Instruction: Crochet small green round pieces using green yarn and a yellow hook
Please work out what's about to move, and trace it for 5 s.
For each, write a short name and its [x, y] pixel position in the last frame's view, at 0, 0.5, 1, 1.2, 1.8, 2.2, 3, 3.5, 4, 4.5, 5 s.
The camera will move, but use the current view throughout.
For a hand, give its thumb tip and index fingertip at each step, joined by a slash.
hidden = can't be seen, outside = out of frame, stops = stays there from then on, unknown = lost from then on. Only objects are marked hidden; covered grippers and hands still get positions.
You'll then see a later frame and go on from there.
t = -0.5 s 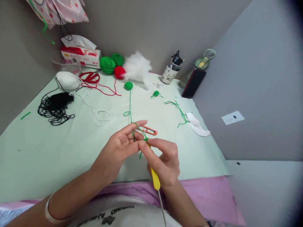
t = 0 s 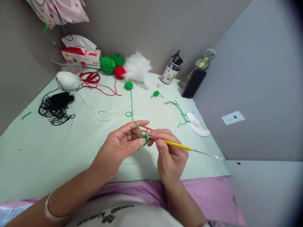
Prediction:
yellow crochet hook: [177, 145] [178, 139] [175, 141] [175, 141] [179, 136] [183, 155] [176, 145] [171, 138] [174, 135] [179, 134] [157, 166]
left hand: [149, 138]/[150, 123] [147, 136]/[149, 125] [149, 139]/[147, 123] [149, 140]/[149, 123] [145, 135]/[148, 126] [140, 135]/[142, 124] [148, 137]/[149, 125] [148, 135]/[149, 124] [144, 133]/[145, 124] [143, 133]/[146, 124] [145, 132]/[147, 122]
right hand: [155, 139]/[148, 137] [162, 135]/[155, 134] [157, 136]/[151, 137] [157, 136]/[151, 137] [166, 134]/[158, 137] [160, 147]/[151, 141] [154, 138]/[147, 135] [157, 133]/[150, 133] [160, 132]/[153, 131] [165, 132]/[157, 133] [148, 144]/[141, 138]

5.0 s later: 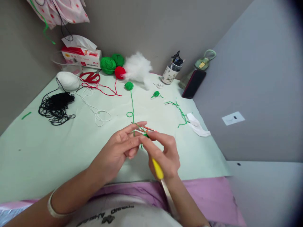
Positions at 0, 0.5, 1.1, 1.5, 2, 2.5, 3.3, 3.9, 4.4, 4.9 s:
yellow crochet hook: [157, 166] [169, 152] [175, 138] [175, 133] [183, 148] [155, 173] [173, 154] [145, 106] [149, 119] [140, 114]
small green crochet piece in progress: [145, 136] [145, 137] [145, 137] [146, 136] [144, 137] [144, 138] [143, 137] [126, 115] [134, 120] [125, 116]
left hand: [145, 133]/[147, 122] [148, 135]/[147, 123] [147, 136]/[148, 127] [145, 132]/[149, 126] [142, 134]/[145, 126] [147, 136]/[145, 119] [146, 133]/[149, 124] [133, 109]/[127, 109] [139, 116]/[135, 116] [130, 110]/[128, 113]
right hand: [148, 145]/[141, 139] [150, 141]/[144, 137] [158, 135]/[153, 133] [164, 130]/[157, 132] [163, 142]/[154, 139] [146, 147]/[138, 141] [155, 141]/[149, 136] [140, 153]/[130, 160] unknown

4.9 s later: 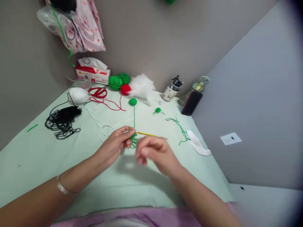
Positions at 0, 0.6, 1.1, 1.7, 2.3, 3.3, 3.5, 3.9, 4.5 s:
yellow crochet hook: [147, 134] [154, 135] [151, 133] [149, 131] [147, 143] [145, 143] [144, 143] [135, 146] [134, 150]
small green crochet piece in progress: [134, 136] [140, 138] [138, 133] [138, 130] [139, 134] [141, 132] stops
left hand: [139, 131]/[136, 132] [145, 133]/[140, 133] [142, 127]/[140, 131] [142, 124]/[138, 130] [143, 136]/[138, 137] [144, 133]/[142, 131] [144, 133]/[142, 132] [142, 135]/[143, 134] [146, 139]/[142, 139]

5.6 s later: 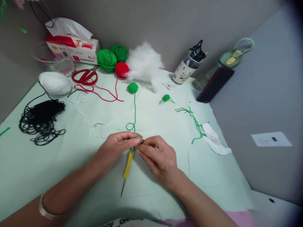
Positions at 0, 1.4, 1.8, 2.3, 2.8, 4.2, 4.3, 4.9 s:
yellow crochet hook: [128, 165] [126, 172] [125, 171] [125, 166] [124, 167] [123, 168] [123, 168] [120, 171]
small green crochet piece in progress: [136, 146] [142, 146] [138, 142] [141, 140] [142, 141] [141, 143] [142, 143] [141, 145]
right hand: [141, 148]/[136, 151] [139, 141]/[145, 143] [141, 144]/[141, 146] [142, 144]/[141, 144] [146, 143]/[146, 147] [145, 145]/[145, 150] stops

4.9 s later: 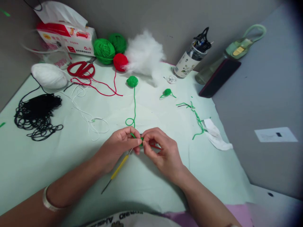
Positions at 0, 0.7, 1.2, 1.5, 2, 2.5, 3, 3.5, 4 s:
yellow crochet hook: [119, 167] [118, 167] [112, 171] [113, 168] [117, 161] [115, 157] [114, 168] [112, 175] [127, 190]
small green crochet piece in progress: [141, 141] [140, 143] [140, 141] [137, 142] [137, 134] [133, 129] [140, 139] [135, 140] [133, 160]
orange thread snips: hidden hidden [144, 140] [144, 140] [149, 141] [155, 136] [148, 137] [161, 129] [161, 129]
short green yarn scrap: hidden hidden [142, 143] [143, 140] [143, 130] stops
left hand: [144, 140]/[139, 141] [142, 139]/[141, 140] [140, 144]/[137, 142] [138, 141]/[133, 140] [139, 131]/[134, 131] [136, 127]/[129, 127] [142, 138]/[137, 137] [137, 139]/[134, 133] [136, 151]/[133, 154]
right hand: [145, 142]/[145, 147] [146, 141]/[143, 144] [148, 142]/[146, 149] [154, 140]/[151, 145] [153, 144]/[150, 139] [153, 136]/[148, 140] [146, 136]/[147, 148] [130, 164]/[118, 167] [131, 183]/[122, 185]

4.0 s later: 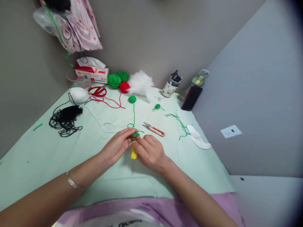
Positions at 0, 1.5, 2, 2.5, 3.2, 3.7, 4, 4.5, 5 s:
yellow crochet hook: [134, 151] [172, 151] [172, 151] [179, 149] [183, 159] [178, 168] [178, 168] [173, 160] [172, 159]
small green crochet piece in progress: [137, 135] [157, 154] [157, 153] [162, 152] [161, 156] [154, 154] [153, 153] [150, 151] [151, 149]
right hand: [136, 147]/[131, 149] [158, 152]/[161, 150] [159, 151]/[161, 149] [165, 147]/[166, 145] [163, 153]/[167, 154] [155, 154]/[159, 156] [155, 154]/[159, 157] [153, 151]/[157, 152] [152, 151]/[156, 150]

